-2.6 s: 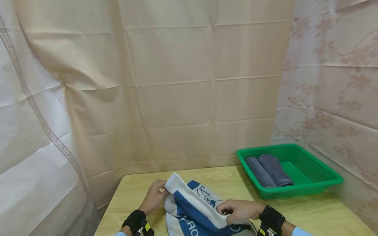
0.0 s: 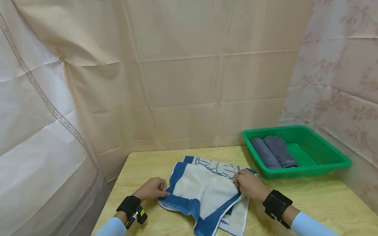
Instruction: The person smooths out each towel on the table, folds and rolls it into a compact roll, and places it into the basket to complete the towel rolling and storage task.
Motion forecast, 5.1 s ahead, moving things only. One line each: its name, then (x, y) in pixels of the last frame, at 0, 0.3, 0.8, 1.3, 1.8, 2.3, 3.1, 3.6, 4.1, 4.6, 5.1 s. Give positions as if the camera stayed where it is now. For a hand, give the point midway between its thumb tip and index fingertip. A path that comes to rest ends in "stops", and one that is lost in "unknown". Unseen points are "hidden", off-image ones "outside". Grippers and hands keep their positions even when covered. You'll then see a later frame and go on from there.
blue and white cartoon towel: (207, 191) (207, 191) (206, 193) (202, 195) (202, 195) (202, 191) (202, 188) stops
left hand: (168, 193) (176, 187) (175, 191) (168, 194) (168, 193) (169, 194) (167, 174) (176, 168) (176, 164) (173, 164) (178, 166)
right hand: (239, 185) (220, 205) (226, 208) (244, 208) (235, 183) (227, 168) (226, 168) (227, 169) (227, 161) (230, 150) (225, 160)

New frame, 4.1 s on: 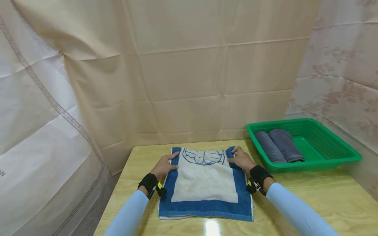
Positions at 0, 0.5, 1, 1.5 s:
right hand: (231, 156) (234, 145) (228, 155) unknown

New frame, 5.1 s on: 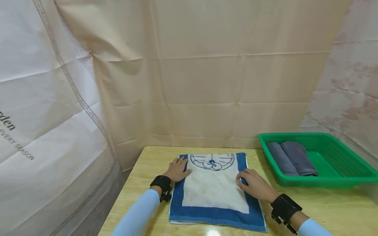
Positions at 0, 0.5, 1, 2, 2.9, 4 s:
blue and white cartoon towel: (215, 188) (214, 188) (214, 188) (214, 188) (215, 187) (216, 200)
left hand: (191, 165) (187, 158) (188, 163) (186, 155) (180, 155) (177, 194)
right hand: (237, 183) (237, 166) (238, 160) (243, 156) (243, 156) (253, 202)

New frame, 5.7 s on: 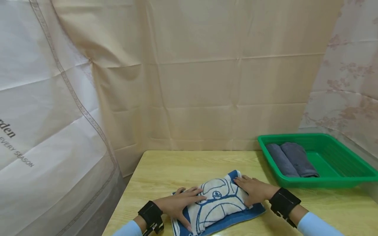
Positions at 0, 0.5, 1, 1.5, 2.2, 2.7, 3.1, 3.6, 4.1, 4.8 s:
left hand: (200, 211) (200, 212) (207, 214) (215, 229) (223, 224) (218, 199) (206, 168) (210, 176) (207, 174) (204, 175)
right hand: (238, 192) (224, 190) (228, 184) (230, 180) (225, 177) (224, 172) (228, 167) (227, 174) (225, 173) (229, 176)

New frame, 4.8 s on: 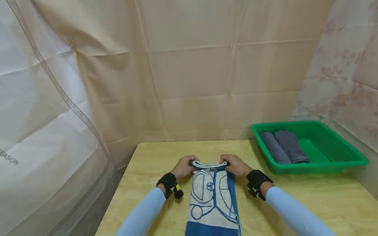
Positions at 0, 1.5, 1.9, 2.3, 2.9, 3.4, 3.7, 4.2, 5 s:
left hand: (199, 166) (195, 168) (198, 166) (199, 164) (198, 168) (199, 168) (199, 168) (199, 171) (198, 176)
right hand: (224, 166) (224, 167) (224, 167) (222, 170) (222, 170) (222, 169) (220, 168) (221, 171) (222, 175)

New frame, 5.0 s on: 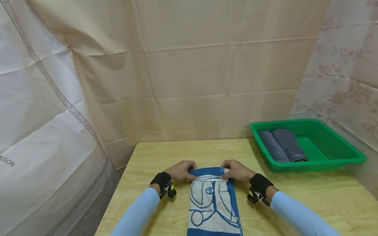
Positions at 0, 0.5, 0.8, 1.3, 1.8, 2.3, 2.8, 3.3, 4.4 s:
blue and white cartoon towel: (213, 201) (211, 199) (210, 198) (210, 198) (210, 198) (211, 200) (211, 200) (211, 199) (206, 187)

